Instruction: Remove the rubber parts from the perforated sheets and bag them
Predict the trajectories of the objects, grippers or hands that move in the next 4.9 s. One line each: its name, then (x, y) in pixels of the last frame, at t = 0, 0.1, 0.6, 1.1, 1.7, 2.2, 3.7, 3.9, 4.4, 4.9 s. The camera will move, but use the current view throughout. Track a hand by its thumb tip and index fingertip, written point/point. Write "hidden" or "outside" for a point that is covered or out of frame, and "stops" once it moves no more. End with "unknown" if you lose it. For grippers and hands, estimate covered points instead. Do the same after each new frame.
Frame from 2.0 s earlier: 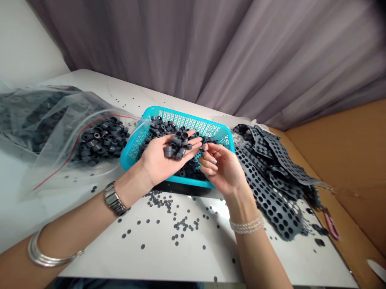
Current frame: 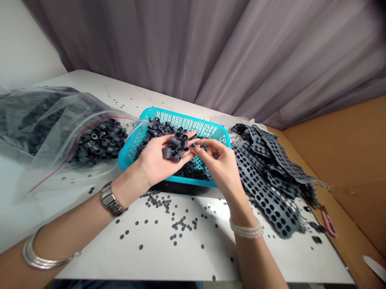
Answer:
left hand: (178, 137)/(191, 131) (178, 137)/(192, 132) (177, 137)/(192, 134) (179, 138)/(192, 132) (179, 138)/(193, 134) (181, 140)/(193, 136) (180, 141)/(192, 135) (180, 141)/(191, 137) (180, 139)/(194, 138) (179, 139)/(189, 133)
right hand: (200, 145)/(197, 143) (219, 143)/(217, 141) (240, 143)/(233, 144) (195, 149)/(192, 151) (194, 147)/(193, 153) (208, 141)/(201, 154) (200, 151)/(198, 153) (203, 152)/(197, 152) (224, 142)/(231, 153) (193, 151)/(190, 142)

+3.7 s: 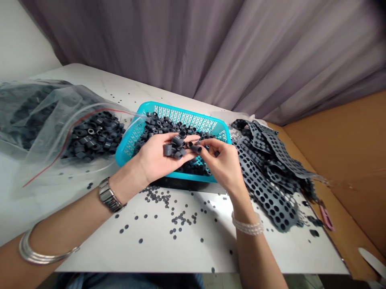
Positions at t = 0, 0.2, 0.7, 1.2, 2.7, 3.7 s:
right hand: (200, 146)/(197, 149) (203, 147)/(197, 148) (225, 136)/(232, 147) (193, 146)/(190, 137) (190, 146)/(190, 150) (200, 142)/(201, 143)

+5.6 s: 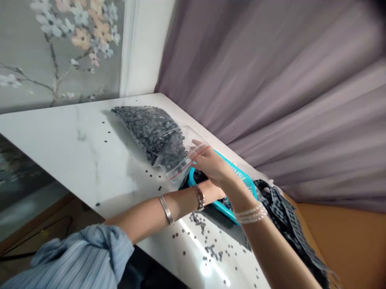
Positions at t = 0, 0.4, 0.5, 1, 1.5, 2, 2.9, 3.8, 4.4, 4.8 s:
handful of black rubber parts: hidden (216, 171) (216, 173) (214, 176) (215, 176) (215, 176) (215, 176) (216, 177) (217, 176) (220, 179)
right hand: (188, 152)/(185, 145) (242, 176)/(237, 173) (235, 182)/(234, 176) (231, 186)/(230, 180) (237, 185)/(233, 181) (238, 192)/(237, 179) (246, 186)/(238, 181) (249, 187)/(246, 187) (221, 188)/(220, 187) (234, 188)/(231, 185)

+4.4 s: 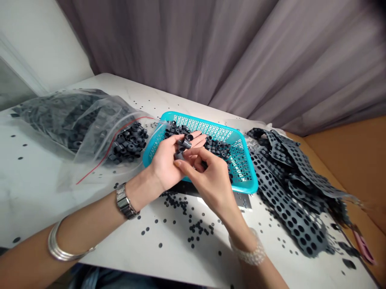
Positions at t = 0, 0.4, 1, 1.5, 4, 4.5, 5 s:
handful of black rubber parts: (183, 146) (186, 147) (197, 150) (195, 153) hidden hidden hidden
left hand: (187, 135)/(201, 131) (188, 137)/(197, 131) (205, 144)/(206, 143) (202, 141)/(204, 140) unknown
right hand: (180, 160)/(183, 158) (198, 153)/(196, 150) (210, 150)/(206, 147) (214, 147)/(210, 144) (156, 128)/(133, 122) (203, 149)/(196, 140) (207, 152)/(200, 147)

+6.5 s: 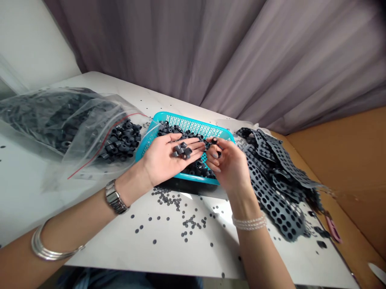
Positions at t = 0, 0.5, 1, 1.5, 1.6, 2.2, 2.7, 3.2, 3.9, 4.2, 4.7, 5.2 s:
left hand: (184, 136)/(198, 137) (189, 144)/(194, 134) (188, 140)/(194, 134) (188, 144)/(192, 133) (187, 147)/(191, 132) (185, 144)/(190, 131) (185, 138)/(193, 132) (191, 144)/(196, 133) (189, 142)/(197, 135) (187, 146)/(196, 134) (187, 143)/(196, 134) (185, 137)/(195, 133)
right hand: (218, 139)/(208, 142) (189, 148)/(187, 149) (191, 146)/(192, 152) (209, 139)/(207, 149) (195, 144)/(196, 148) (205, 143)/(212, 154) (196, 141)/(190, 142) (196, 144)/(191, 144) (217, 142)/(218, 143) (215, 138)/(212, 144) (191, 150)/(188, 146) (219, 137)/(213, 145)

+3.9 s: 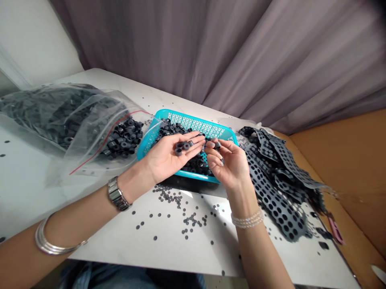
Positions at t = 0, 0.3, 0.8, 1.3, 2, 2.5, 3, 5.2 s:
left hand: (191, 140)/(199, 132) (189, 143)/(198, 131) (189, 141)/(198, 132) (187, 134)/(197, 131) (183, 131)/(197, 131) (183, 129)/(199, 130) (177, 125)/(195, 128) (228, 183)/(253, 201)
right hand: (220, 140)/(221, 142) (217, 136)/(214, 142) (193, 148)/(190, 144) (222, 135)/(215, 143) (196, 141)/(193, 146) (190, 136)/(192, 148) (194, 140)/(195, 146) unknown

